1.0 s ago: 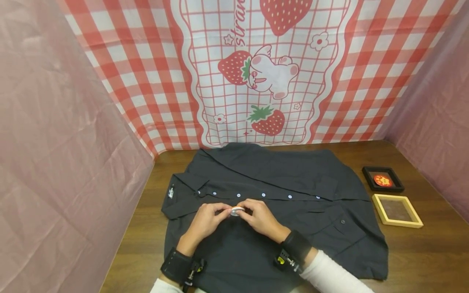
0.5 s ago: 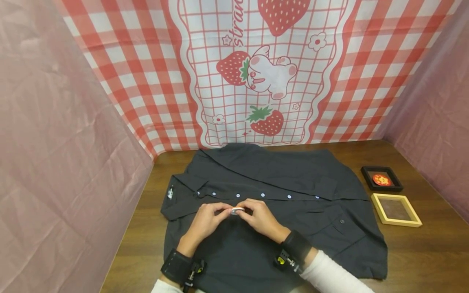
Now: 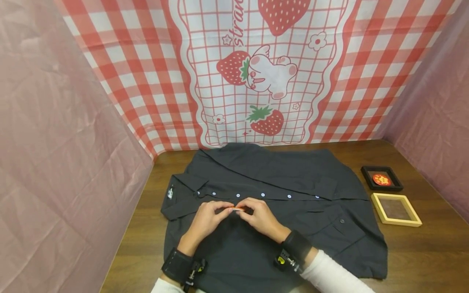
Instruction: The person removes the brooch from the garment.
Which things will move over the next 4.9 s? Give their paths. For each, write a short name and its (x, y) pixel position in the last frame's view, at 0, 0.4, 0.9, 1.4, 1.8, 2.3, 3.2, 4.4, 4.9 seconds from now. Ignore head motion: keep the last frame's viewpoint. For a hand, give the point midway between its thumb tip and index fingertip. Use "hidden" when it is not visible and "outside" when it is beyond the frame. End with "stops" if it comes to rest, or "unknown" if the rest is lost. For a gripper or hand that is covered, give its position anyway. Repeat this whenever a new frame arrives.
round orange brooch: (237, 209) (237, 209) (236, 209) (237, 210) (239, 209) (242, 209) (248, 209) (260, 208) (266, 207)
right hand: (240, 210) (238, 211) (238, 212) (238, 213) (240, 212) (243, 210) (249, 211) (260, 210) (266, 208)

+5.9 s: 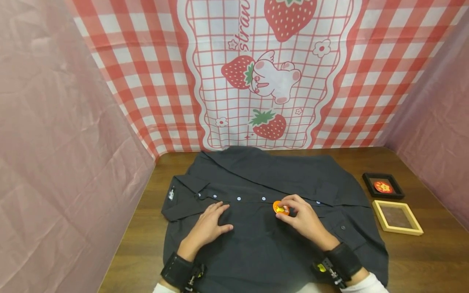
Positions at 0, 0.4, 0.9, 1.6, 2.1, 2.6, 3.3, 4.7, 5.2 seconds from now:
round orange brooch: (281, 208) (286, 207) (294, 208) (303, 206) (314, 203) (319, 203) (329, 202) (358, 200) (369, 200)
right hand: (281, 210) (285, 209) (293, 210) (303, 208) (314, 206) (319, 205) (329, 204) (357, 199) (368, 200)

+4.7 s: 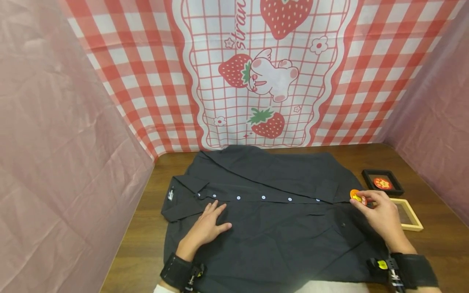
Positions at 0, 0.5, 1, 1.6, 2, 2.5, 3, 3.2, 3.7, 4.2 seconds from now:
round orange brooch: (358, 197) (368, 197) (376, 199) (384, 200) (389, 203) (390, 206) (392, 208) stops
right hand: (357, 197) (367, 197) (375, 198) (384, 200) (390, 202) (391, 204) (391, 206) (391, 207) (392, 210) (392, 211)

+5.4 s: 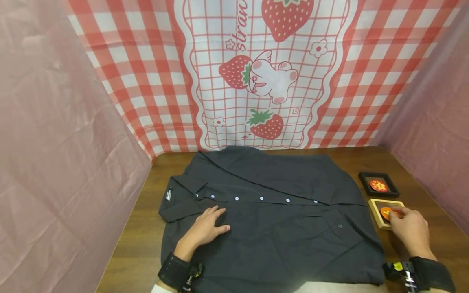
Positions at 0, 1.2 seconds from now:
left hand: (231, 217) (228, 205)
right hand: (396, 210) (374, 196)

